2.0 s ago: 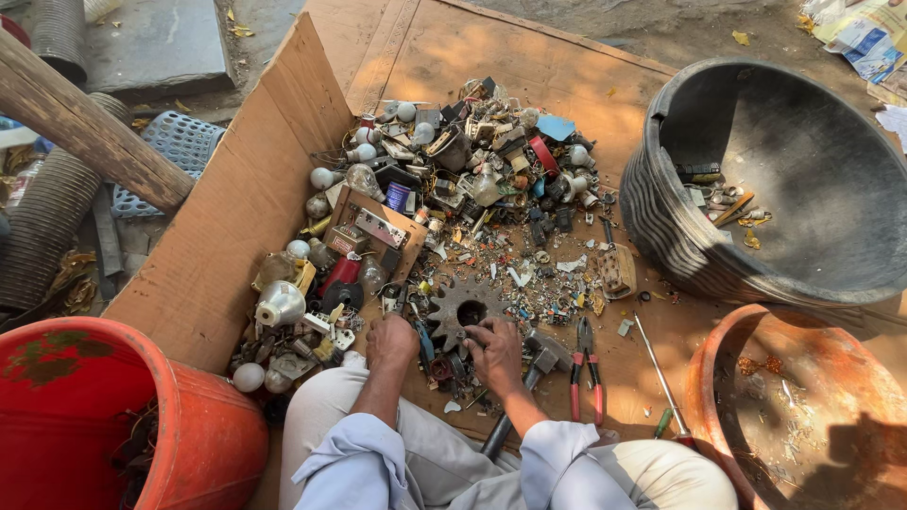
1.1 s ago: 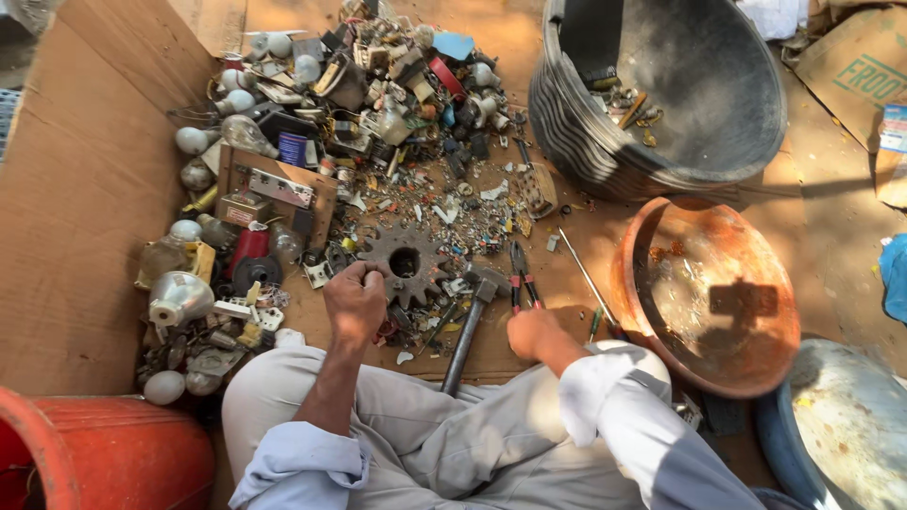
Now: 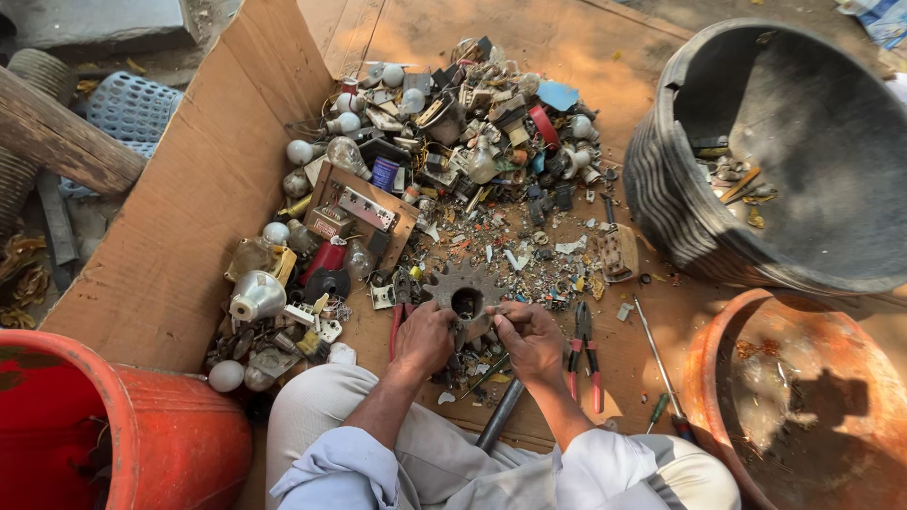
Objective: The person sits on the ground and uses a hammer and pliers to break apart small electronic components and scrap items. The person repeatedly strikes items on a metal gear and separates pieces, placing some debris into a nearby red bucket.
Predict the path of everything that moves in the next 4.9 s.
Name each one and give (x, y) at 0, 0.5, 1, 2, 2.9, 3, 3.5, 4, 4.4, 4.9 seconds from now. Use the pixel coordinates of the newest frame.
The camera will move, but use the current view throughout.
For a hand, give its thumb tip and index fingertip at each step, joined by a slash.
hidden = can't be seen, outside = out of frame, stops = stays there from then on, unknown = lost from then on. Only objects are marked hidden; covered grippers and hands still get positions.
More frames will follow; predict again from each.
small metal scrap component: (475, 317) (473, 319) (469, 322) (455, 308) (476, 324) (476, 325) (470, 328) stops
right hand: (501, 320)/(508, 319) (496, 321)/(504, 319) (485, 327)/(493, 325) (459, 311)/(450, 305) (490, 320)/(496, 320) (492, 323)/(498, 321) (479, 327)/(489, 329) stops

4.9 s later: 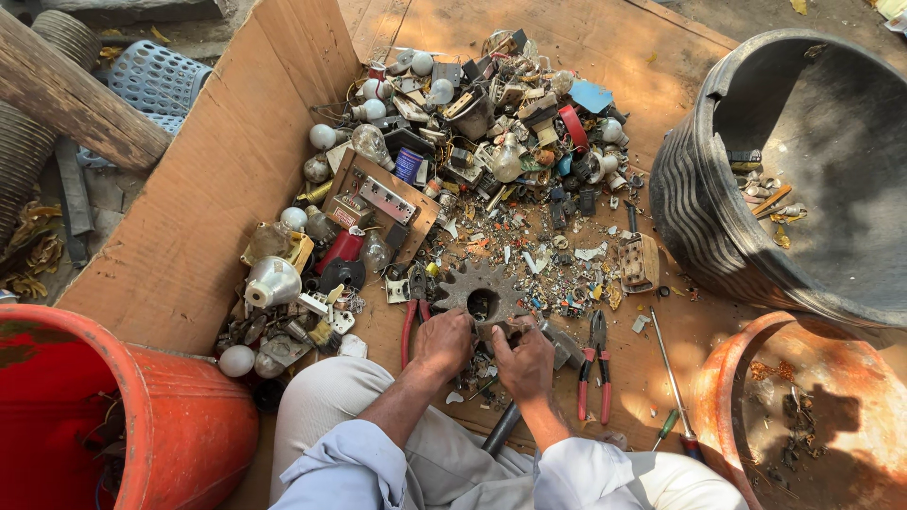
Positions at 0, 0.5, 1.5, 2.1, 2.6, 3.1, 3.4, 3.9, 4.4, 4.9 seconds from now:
steel hammer with dark handle: (513, 412) (513, 412) (513, 412) (513, 412) (513, 412) (513, 412) (513, 412) (527, 412) (589, 405) (610, 402)
left hand: (472, 337)/(467, 331) (470, 338)/(467, 331) (470, 331)/(470, 332) (475, 328)/(472, 331) (472, 330)/(472, 334) (488, 327)/(497, 299) (491, 328)/(503, 306) (507, 340)/(501, 318) stops
right hand: (496, 327)/(506, 330) (496, 326)/(505, 326) (520, 320)/(526, 320) (502, 328)/(510, 330) (498, 324)/(508, 327) (497, 323)/(506, 327) (497, 324)/(502, 319) (522, 383)/(550, 369) (561, 409)/(576, 378) (583, 419)/(614, 362)

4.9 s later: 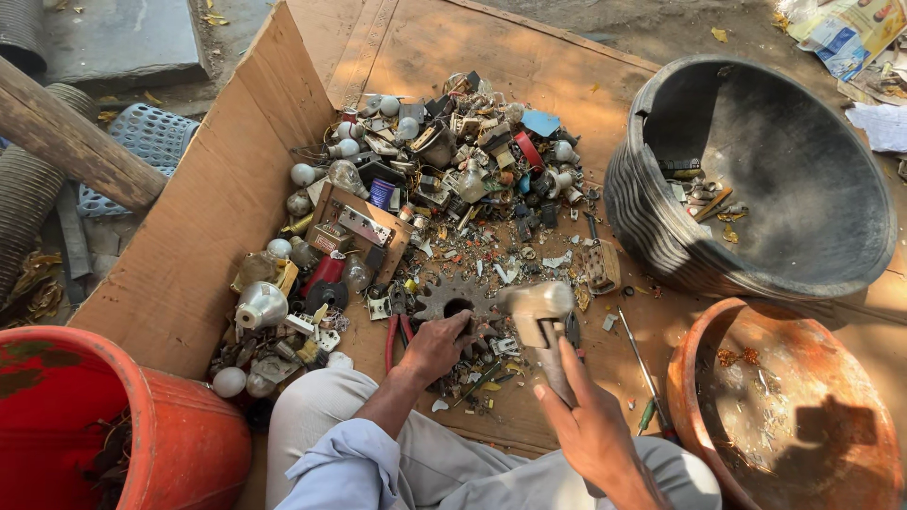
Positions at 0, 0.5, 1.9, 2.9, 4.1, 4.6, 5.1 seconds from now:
steel hammer with dark handle: (554, 364) (550, 367) (559, 358) (559, 376) (633, 374) (632, 362) (574, 357)
left hand: (473, 336)/(471, 313) (473, 336)/(470, 318) (471, 338)/(468, 320) (453, 344)/(467, 317) (447, 342)/(460, 315) (442, 342)/(457, 313) (446, 325)/(443, 313)
right hand: (540, 392)/(565, 338) (539, 394)/(559, 346) (544, 389)/(565, 344) (551, 409)/(566, 363) (536, 387)/(557, 343) (587, 378)/(606, 347) (555, 392)/(573, 346)

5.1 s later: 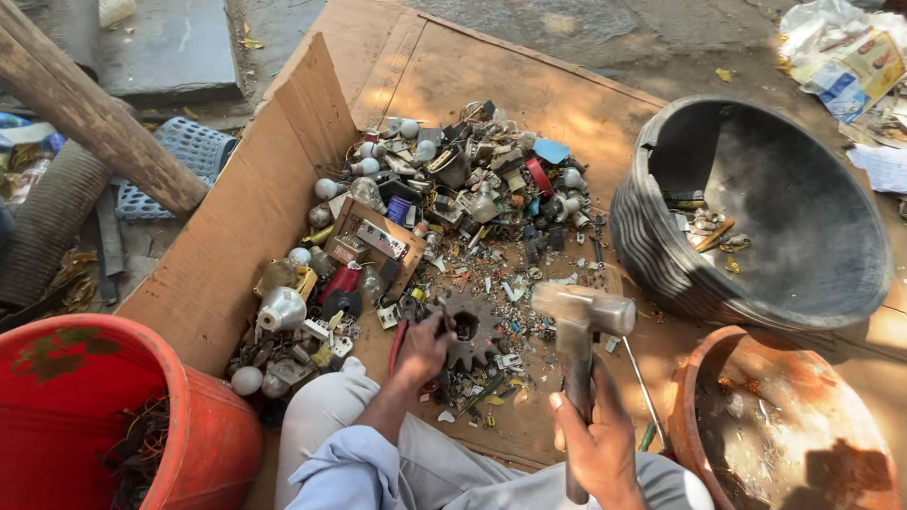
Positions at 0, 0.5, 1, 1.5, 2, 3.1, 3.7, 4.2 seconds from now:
steel hammer with dark handle: (577, 368) (538, 425) (499, 426) stops
small metal scrap component: hidden hidden hidden hidden (484, 358) (496, 369) stops
short metal punch: (445, 317) (374, 304) (369, 289) (372, 278) (435, 295) (469, 338) stops
left hand: (452, 335)/(450, 324) (398, 311)/(397, 314) (393, 286)/(386, 283) (398, 278)/(391, 274) (454, 316)/(453, 317) (489, 362)/(494, 366) stops
right hand: (557, 404)/(577, 359) (531, 414)/(529, 422) (456, 387)/(465, 373) (414, 334)/(429, 324) (494, 366)/(490, 354) (506, 380)/(499, 372) (501, 379)/(498, 371) (509, 376)/(500, 370)

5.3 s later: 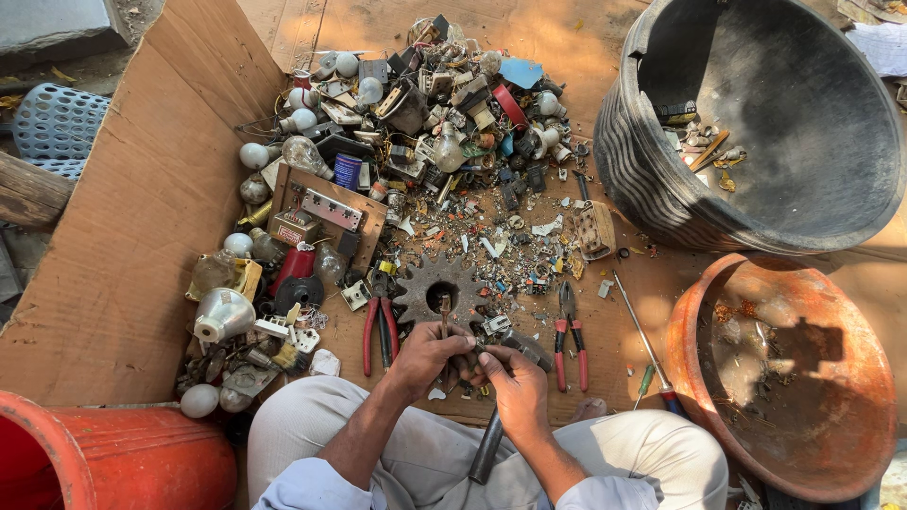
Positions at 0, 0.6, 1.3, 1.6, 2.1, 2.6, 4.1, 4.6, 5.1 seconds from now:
steel hammer with dark handle: (496, 424) (496, 424) (496, 424) (496, 424) (496, 424) (496, 424) (504, 405) (530, 391) (537, 355)
small metal scrap component: (478, 348) (477, 349) (474, 348) (468, 345) (445, 325) (438, 307) (470, 309) (471, 310) (463, 317)
short metal punch: (445, 317) (450, 332) (448, 328) (445, 325) (438, 305) (412, 285) (452, 299) (455, 303) hidden
left hand: (468, 339)/(473, 347) (467, 338)/(470, 350) (467, 336)/(469, 351) (464, 335)/(470, 345) (446, 318)/(443, 325) (420, 284)/(423, 261) (455, 320)/(473, 320) (453, 316)/(474, 314) (459, 322)/(469, 316)
right hand: (485, 358)/(480, 351) (476, 361)/(484, 350) (471, 360)/(475, 342) (467, 358)/(470, 340) (453, 339)/(448, 321) (441, 326)/(450, 298) (489, 396)/(511, 373) (510, 391)/(518, 384) (521, 370)/(528, 308)

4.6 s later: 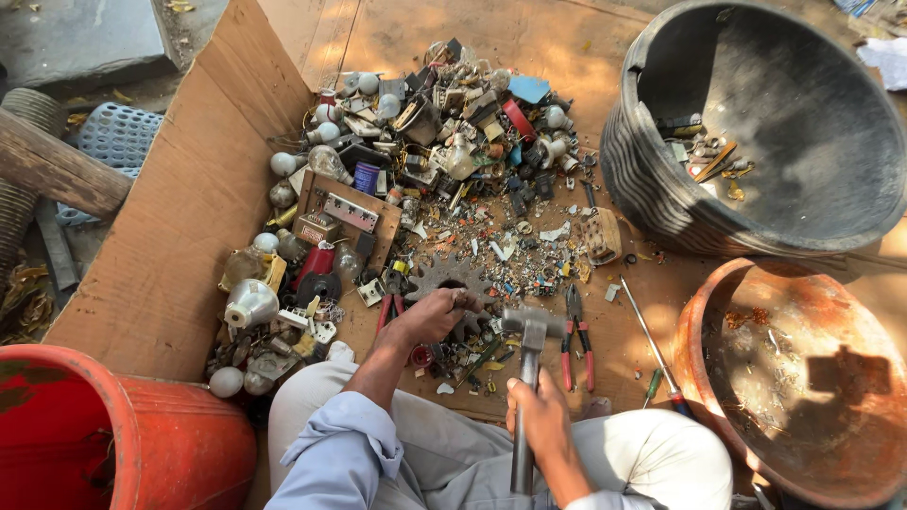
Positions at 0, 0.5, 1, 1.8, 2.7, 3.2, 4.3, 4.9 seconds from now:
steel hammer with dark handle: (529, 380) (519, 324) (519, 331) (572, 321) (527, 339) (530, 348) (540, 344) (581, 332)
left hand: (460, 311)/(479, 310) (465, 317)/(475, 312) (466, 316)/(478, 309) (466, 321)/(482, 320) (462, 326)/(477, 324) (458, 325)/(474, 325) stops
right hand: (513, 384)/(522, 380) (514, 350)/(520, 292) (515, 358)/(517, 314) (552, 357)/(568, 320) (521, 364)/(539, 306) (527, 379)/(538, 322) (535, 372)/(555, 320) (563, 377)/(588, 334)

